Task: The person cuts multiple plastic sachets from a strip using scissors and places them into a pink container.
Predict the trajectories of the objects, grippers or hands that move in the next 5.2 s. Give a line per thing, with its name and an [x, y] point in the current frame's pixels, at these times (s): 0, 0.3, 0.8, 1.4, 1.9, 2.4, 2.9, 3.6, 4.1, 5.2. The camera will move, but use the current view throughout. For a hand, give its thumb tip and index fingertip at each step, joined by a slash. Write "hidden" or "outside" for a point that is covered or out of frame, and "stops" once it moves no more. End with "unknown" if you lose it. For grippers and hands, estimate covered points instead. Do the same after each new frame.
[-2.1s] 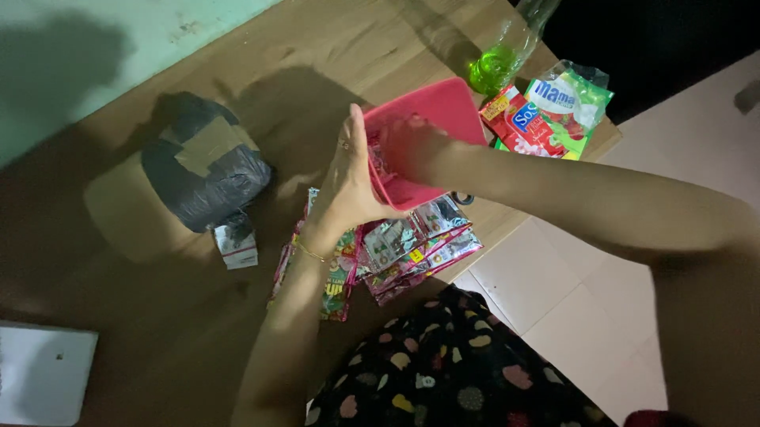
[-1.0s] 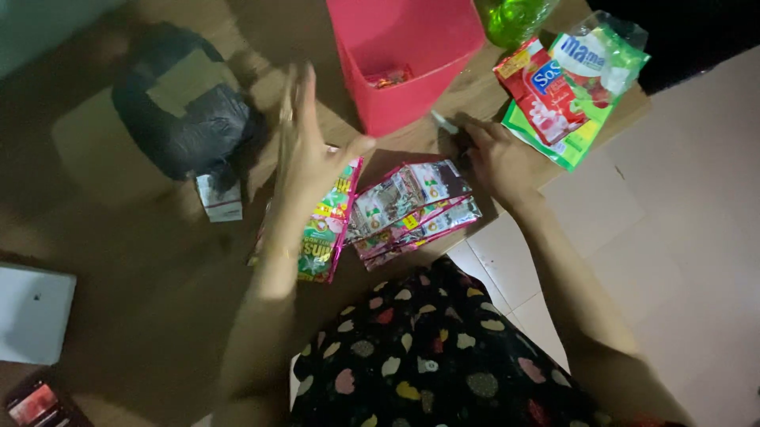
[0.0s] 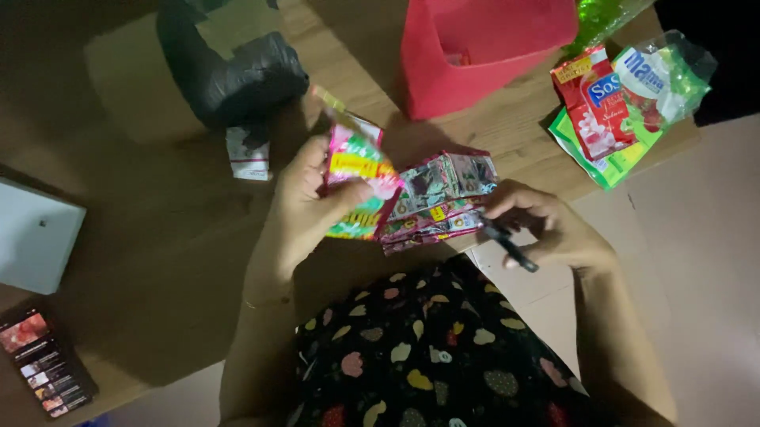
black-handled scissors: [499, 237] [492, 240] [502, 262] [509, 281] [508, 286] [527, 261] [520, 283] [522, 263] [510, 259] [491, 255]
strip of pink-green Rinso sachets: [356, 202] [357, 199] [391, 227] [403, 253] [408, 259] [412, 244] [413, 237] [404, 237] [420, 230] [422, 234]
single pink-green Rinso sachet: [350, 136] [404, 137] [458, 160] [453, 167] [463, 172] [462, 160] [466, 155] [451, 156] [484, 147] [488, 156]
left hand: [369, 186]/[361, 147] [402, 212]/[389, 137] [418, 240]/[443, 179] [424, 266]/[443, 182] [433, 274]/[450, 182] [430, 251]/[445, 173] [439, 247]/[453, 161] [435, 243]/[447, 156] [453, 239]/[473, 148] [462, 254]/[482, 163]
right hand: [505, 265]/[490, 216] [504, 279]/[485, 227] [525, 309]/[496, 248] [542, 321]/[498, 261] [543, 327]/[504, 267] [551, 306]/[514, 246] [551, 336]/[510, 263] [552, 303]/[509, 242] [543, 307]/[504, 240] [519, 297]/[487, 242]

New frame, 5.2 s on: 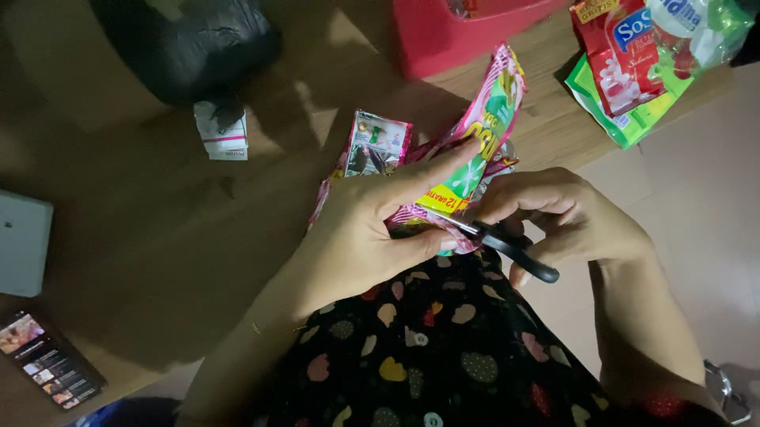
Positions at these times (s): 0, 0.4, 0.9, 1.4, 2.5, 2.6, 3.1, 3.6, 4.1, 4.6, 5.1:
black-handled scissors: [489, 240] [475, 234] [462, 237] [603, 159] outside outside outside outside [466, 129] [513, 135] [529, 158]
strip of pink-green Rinso sachets: [406, 225] [402, 226] [405, 231] [397, 231] [344, 217] [337, 204] [393, 91] [384, 89] [352, 73] [353, 94] [390, 130]
single pink-green Rinso sachet: [481, 136] [468, 141] [445, 149] [431, 143] outside outside outside outside outside outside hidden
single pink-green Rinso sachet: hidden hidden hidden hidden hidden [331, 202] [413, 67] [454, 13] outside outside [456, 8]
left hand: [452, 247]/[474, 145] [448, 244]/[463, 140] [443, 255]/[446, 135] [426, 260]/[436, 140] [328, 225]/[326, 196] [321, 212]/[318, 196] [402, 64]/[390, 49] [400, 106]/[386, 95] [366, 11]/[345, 22] [371, 31]/[368, 8] [420, 120]/[417, 24]
right hand: [517, 288]/[484, 227] [504, 283]/[473, 221] [487, 284]/[454, 225] [588, 229]/[558, 147] outside outside [481, 79]/outside [511, 24]/outside [433, 152]/[453, 123] [483, 165]/[495, 88] [510, 220]/[503, 147]

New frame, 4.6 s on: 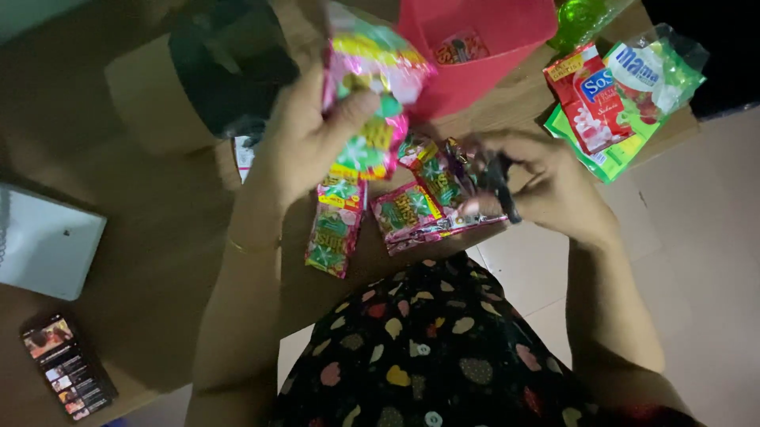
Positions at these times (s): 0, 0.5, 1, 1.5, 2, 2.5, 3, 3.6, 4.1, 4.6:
black-handled scissors: [494, 178] [508, 197] [500, 218] [505, 233] [504, 234] [496, 234] [492, 233] [482, 234] [475, 242] [467, 241]
strip of pink-green Rinso sachets: [359, 148] [388, 176] [391, 179] [392, 198] [396, 194] [392, 199] [393, 203] [405, 211] [407, 217] [411, 222]
single pink-green Rinso sachet: [374, 71] [434, 89] [437, 94] [463, 116] [464, 112] [464, 117] [468, 123] [483, 136] [476, 153] [476, 165]
left hand: [372, 102]/[370, 85] [411, 168]/[406, 99] [421, 157]/[404, 81] [433, 198]/[453, 148] [438, 200]/[454, 140] [430, 204]/[452, 144] [435, 211]/[452, 153] [447, 228]/[459, 160] [448, 239]/[447, 158] [448, 247]/[457, 166]
right hand: [471, 204]/[477, 141] [497, 250]/[486, 189] [497, 279]/[476, 209] [505, 295]/[476, 228] [502, 294]/[480, 231] [500, 300]/[490, 241] [495, 300]/[479, 239] [489, 303]/[452, 219] [488, 305]/[447, 215] [477, 302]/[439, 206]

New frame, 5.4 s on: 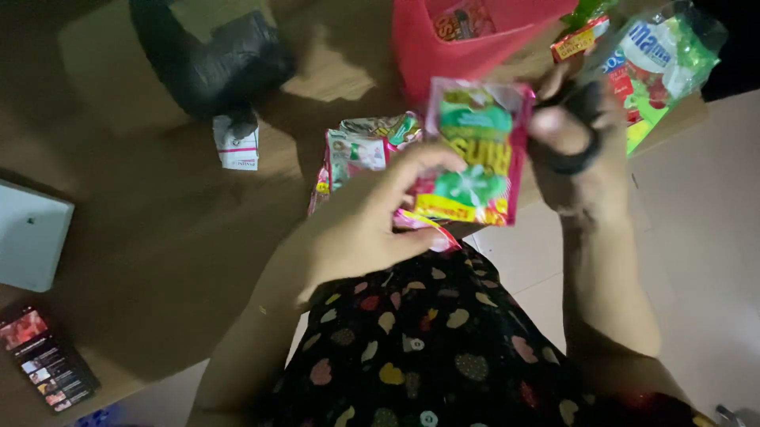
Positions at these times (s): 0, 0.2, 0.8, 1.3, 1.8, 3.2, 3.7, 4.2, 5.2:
black-handled scissors: [579, 116] [627, 62] [715, 42] [508, 117] [739, 37] [586, 24] [586, 24] [524, 76] [500, 217]
strip of pink-green Rinso sachets: [416, 225] [412, 200] [332, 197] [378, 171] [336, 147] [331, 138] [333, 142] [356, 157] [392, 176]
single pink-green Rinso sachet: [475, 152] [502, 98] [467, 11] [467, 11] [467, 11] [466, 8] [461, 11] stops
single pink-green Rinso sachet: hidden hidden [330, 173] [402, 145] [358, 66] [333, 64] [342, 83] [363, 89] [419, 78]
left hand: [438, 239]/[454, 160] [442, 212]/[436, 119] [340, 179]/[319, 130] [397, 172]/[378, 143] [338, 172]/[338, 129] [338, 133]/[335, 104] [328, 138]/[326, 105] [363, 146]/[369, 120] [395, 161]/[393, 85]
right hand: [549, 122]/[561, 92] [572, 67]/[608, 61] [660, 57]/[687, 18] [459, 161]/[479, 121] [635, 100]/outside [535, 32]/[523, 46] [674, 15]/outside [520, 109]/[537, 70] [529, 252]/[508, 206]

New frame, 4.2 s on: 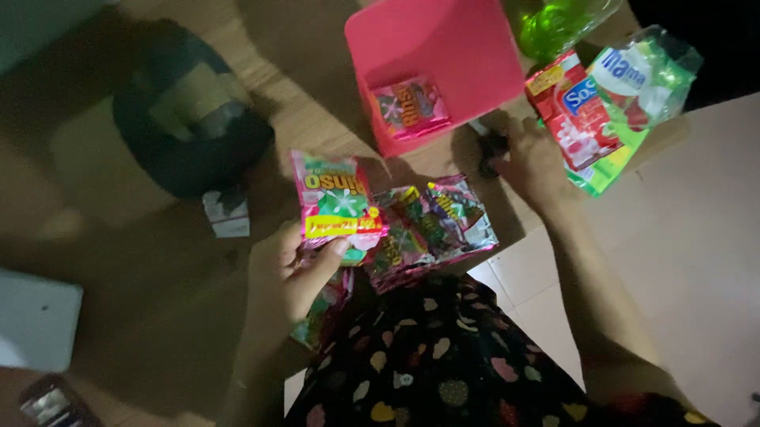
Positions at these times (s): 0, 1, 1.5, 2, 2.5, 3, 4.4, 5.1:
black-handled scissors: [489, 142] [475, 289] [474, 296] [473, 301] [469, 300] [466, 299] [449, 294] [440, 291]
strip of pink-green Rinso sachets: [335, 255] [362, 282] [363, 290] [357, 283] [349, 279] [348, 280] [361, 285] [367, 287]
single pink-green Rinso sachet: [335, 196] [376, 196] [381, 215] [400, 216] [384, 218] [384, 218] [394, 227] [402, 235]
left hand: [340, 244]/[343, 220] [363, 270]/[355, 203] [373, 277]/[357, 191] [380, 288]/[382, 207] [374, 285]/[368, 200] [378, 286]/[369, 200] [387, 297]/[391, 220] [394, 299]/[398, 228]
right hand: [494, 164]/[504, 129] [511, 314]/[486, 271] [507, 322]/[485, 278] [512, 341]/[479, 284] [509, 342]/[478, 282] [504, 340]/[475, 282] [480, 324]/[464, 281] [469, 324]/[450, 274]

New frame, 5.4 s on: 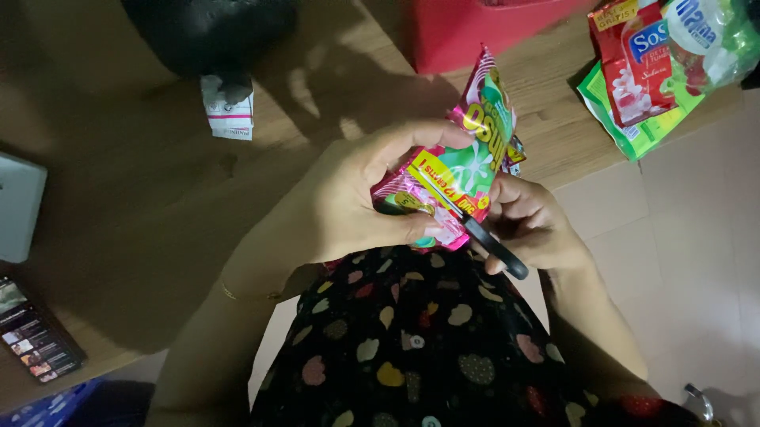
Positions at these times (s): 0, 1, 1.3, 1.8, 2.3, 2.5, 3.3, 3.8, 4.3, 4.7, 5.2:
black-handled scissors: [469, 222] [455, 218] [619, 213] [650, 49] outside outside [513, 106] [428, 149] [429, 141] [468, 123] [590, 78]
strip of pink-green Rinso sachets: [406, 206] [405, 213] [384, 202] [406, 233] [352, 168] [353, 164] [361, 166] [348, 130] [285, 97] [364, 145] [401, 171]
single pink-green Rinso sachet: [470, 142] [464, 151] [445, 132] [495, 176] outside outside outside outside outside outside hidden
left hand: [435, 231]/[463, 140] [430, 242]/[462, 145] [412, 224]/[434, 126] [423, 259]/[468, 197] [387, 127]/[372, 45] [358, 112]/[341, 75] [391, 90]/[375, 86] [332, 23]/[338, 46] outside [356, 47]/[350, 75] [409, 172]/[412, 129]
right hand: [493, 271]/[469, 206] [468, 268]/[447, 200] [631, 277]/[564, 193] [546, 112]/[589, 41] outside outside [465, 156]/[497, 74] [434, 157]/[422, 122] [455, 162]/[428, 123] [424, 160]/[446, 97] [529, 106]/[553, 75]

